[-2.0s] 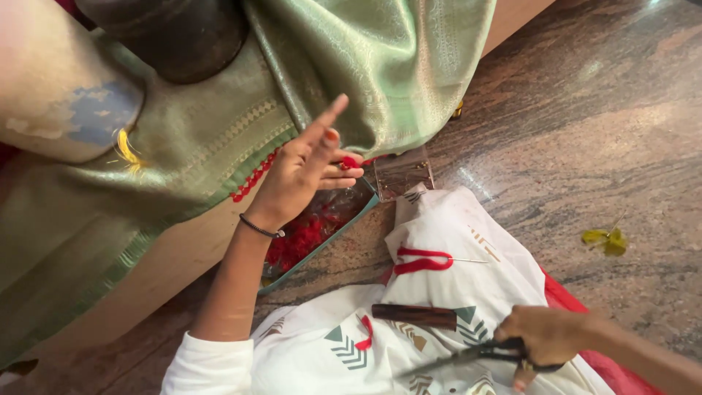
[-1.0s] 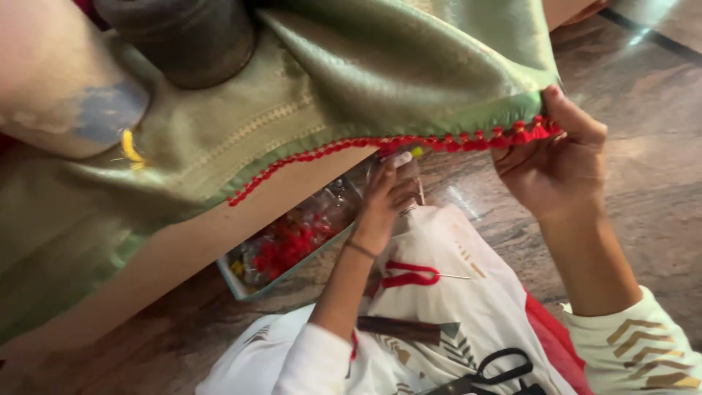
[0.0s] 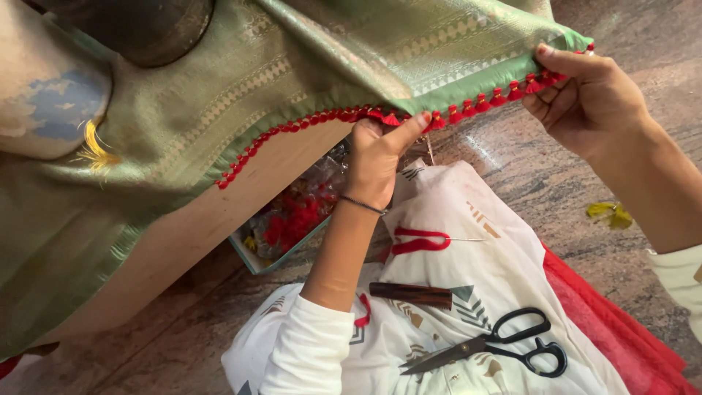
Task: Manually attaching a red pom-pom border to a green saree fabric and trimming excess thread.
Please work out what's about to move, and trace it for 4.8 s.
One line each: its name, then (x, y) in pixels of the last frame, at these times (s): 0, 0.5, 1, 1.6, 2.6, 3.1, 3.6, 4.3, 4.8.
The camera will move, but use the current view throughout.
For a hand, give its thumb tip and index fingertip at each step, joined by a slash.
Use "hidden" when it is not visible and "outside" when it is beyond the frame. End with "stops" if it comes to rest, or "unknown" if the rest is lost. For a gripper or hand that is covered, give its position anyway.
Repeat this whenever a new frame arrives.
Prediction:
green saree with red tassel border: (318, 60) (311, 62) (309, 79) (301, 75) (284, 64) (305, 61) (306, 56) stops
black-handled scissors: (483, 345) (483, 345) (492, 346) (503, 281) (522, 325) stops
left hand: (421, 120)/(422, 112) (432, 107)/(428, 106) (438, 128)/(437, 118) (429, 121)/(429, 113) (326, 112)/(390, 94) (358, 88)/(430, 53) (368, 90)/(445, 65) (402, 83)/(453, 57) (379, 80)/(464, 54)
right hand: (547, 50)/(542, 50) (525, 94)/(499, 106) (550, 356)/(522, 337) (542, 310)/(540, 288) (577, 38)/(551, 30) (580, 26)/(566, 21) (576, 11)/(559, 6) (580, 10)/(565, 8) (576, 6)/(554, 6)

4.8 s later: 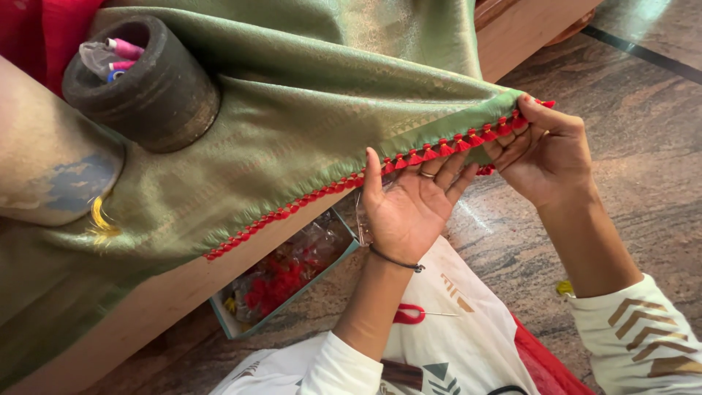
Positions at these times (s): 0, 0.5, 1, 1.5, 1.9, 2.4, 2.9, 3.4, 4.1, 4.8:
green saree with red tassel border: (302, 126) (302, 127) (303, 125) (300, 133) (305, 141) (311, 138) (310, 138) (305, 140) (303, 142) (314, 138)
black-handled scissors: (505, 391) (505, 391) (505, 391) (505, 391) outside outside (498, 286) (520, 235) (515, 227) (516, 237)
left hand: (363, 149)/(437, 131) (356, 152)/(420, 134) (407, 170)/(413, 160) (395, 167)/(396, 168) (400, 178)/(402, 175) (404, 188)/(402, 175) (395, 187)/(400, 186) (395, 192)/(397, 181) (391, 186)/(392, 181) (391, 188)/(391, 175)
right hand: (530, 96)/(512, 96) (528, 97)/(516, 97) (528, 94)/(521, 98) (472, 210)/(462, 214) outside outside/(507, 386) (530, 313)/(541, 308) (570, 277)/(585, 249) (563, 265)/(578, 240) (563, 274)/(584, 246)

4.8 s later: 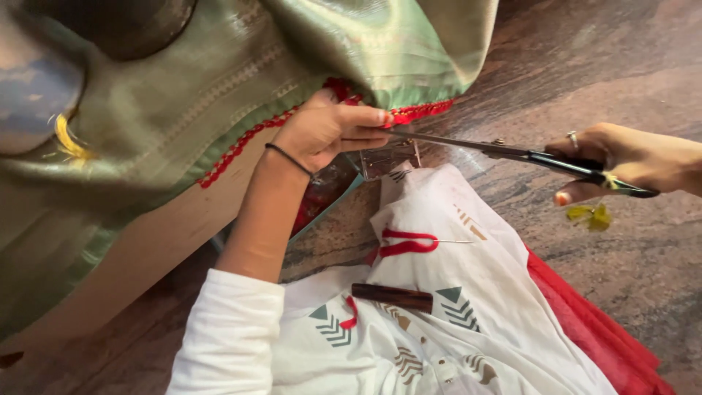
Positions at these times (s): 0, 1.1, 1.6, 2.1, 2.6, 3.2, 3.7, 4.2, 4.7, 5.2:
green saree with red tassel border: (291, 55) (290, 51) (281, 54) (290, 56) (283, 59) (272, 74) (261, 86) (263, 62) (262, 58) (267, 54)
black-handled scissors: (516, 155) (530, 141) (534, 152) (537, 147) (529, 156) (504, 149) (501, 153) (505, 150) (498, 151) (498, 149)
left hand: (379, 112)/(379, 101) (381, 110)/(380, 110) (375, 112)/(376, 112) (383, 112)/(382, 112) (381, 114)/(381, 111) (380, 113)/(380, 116) (382, 115)/(382, 111) (384, 114)/(387, 115) stops
right hand: (557, 205)/(580, 176) (541, 195)/(565, 177) (556, 200)/(572, 178) (537, 196)/(570, 184) (543, 205)/(569, 184) (541, 194)/(567, 173) (549, 198)/(570, 169) (555, 197)/(571, 169) (540, 195)/(571, 167) (538, 198)/(567, 168)

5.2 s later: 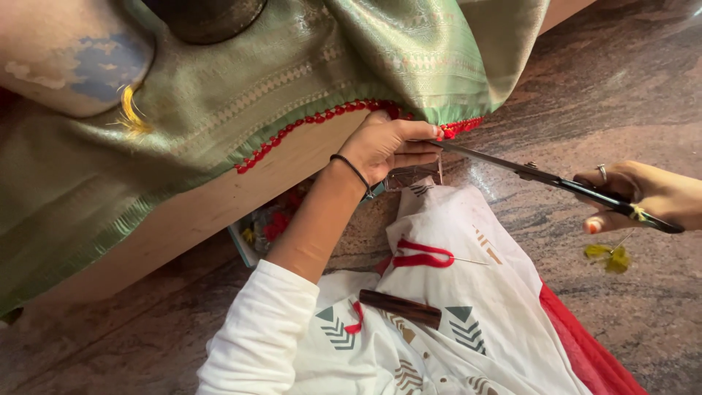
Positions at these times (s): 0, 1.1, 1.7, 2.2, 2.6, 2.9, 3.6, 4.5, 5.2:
green saree with red tassel border: (329, 60) (320, 64) (323, 62) (321, 59) (322, 56) (320, 61) (324, 66) (318, 67) (311, 66)
black-handled scissors: (548, 179) (541, 174) (548, 178) (548, 184) (533, 178) (526, 175) (522, 173) stops
left hand: (432, 128)/(434, 128) (430, 129)/(432, 131) (429, 131)/(431, 131) (422, 125)/(415, 126) (402, 132)/(398, 127) (396, 142)/(387, 127) (395, 145)/(394, 130) (399, 143)/(397, 135) (398, 139)/(398, 135)
right hand: (572, 233)/(606, 207) (569, 225)/(595, 204) (567, 225)/(603, 208) (574, 230)/(610, 213) (565, 227)/(599, 202) (565, 221)/(589, 196) (556, 224)/(583, 197) (561, 217)/(581, 193) (556, 214)/(575, 193)

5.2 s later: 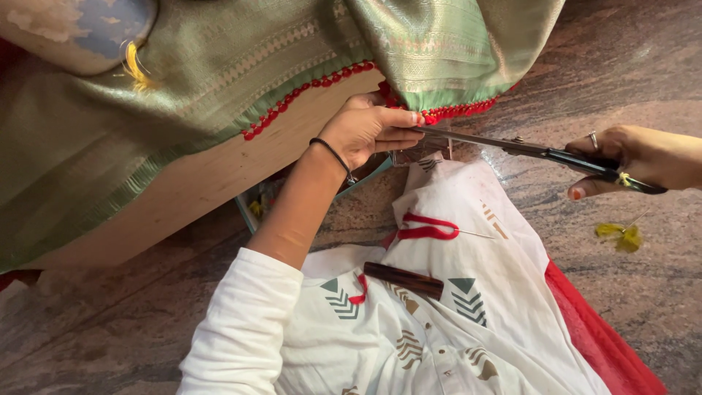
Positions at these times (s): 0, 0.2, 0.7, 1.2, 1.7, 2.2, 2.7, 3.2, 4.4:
black-handled scissors: (537, 151) (544, 158) (542, 156) (546, 164) (537, 155) (545, 166) (541, 160) (545, 180) (507, 337)
left hand: (412, 115)/(412, 111) (414, 114)/(416, 114) (416, 118)/(415, 103) (415, 117)/(416, 117) (417, 115)/(416, 109) (419, 113)/(419, 110) (421, 117)/(422, 118) (418, 117)/(417, 115) (403, 134)/(406, 134)
right hand: (572, 199)/(595, 178) (584, 207)/(602, 182) (573, 205)/(602, 180) (581, 214)/(607, 189) (564, 206)/(594, 186) (580, 214)/(607, 190) (564, 210)/(599, 187) (581, 224)/(606, 209) (446, 127)/(430, 137)

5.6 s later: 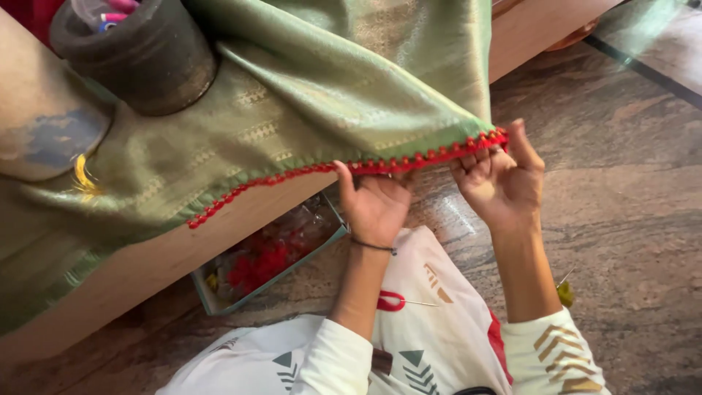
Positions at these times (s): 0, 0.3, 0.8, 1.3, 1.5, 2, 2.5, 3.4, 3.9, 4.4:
green saree with red tassel border: (296, 104) (297, 100) (298, 107) (295, 113) (281, 109) (294, 112) (300, 109) (277, 124) (265, 131) (215, 156)
left hand: (334, 166)/(375, 137) (316, 162)/(374, 127) (383, 151)/(399, 142) (414, 166)/(413, 158) (345, 160)/(387, 143) (317, 161)/(370, 133) (293, 174)/(333, 151) (233, 206)/(265, 180) (194, 236)/(223, 200) (189, 240)/(215, 202)
right hand: (515, 124)/(490, 126) (560, 108)/(503, 100) (562, 107)/(511, 87) (492, 84)/(477, 80) (491, 91)/(478, 85) (494, 93)/(480, 87) (503, 79)/(488, 74) (509, 79)/(489, 72) (501, 97)/(483, 90) (360, 168)/(334, 170)

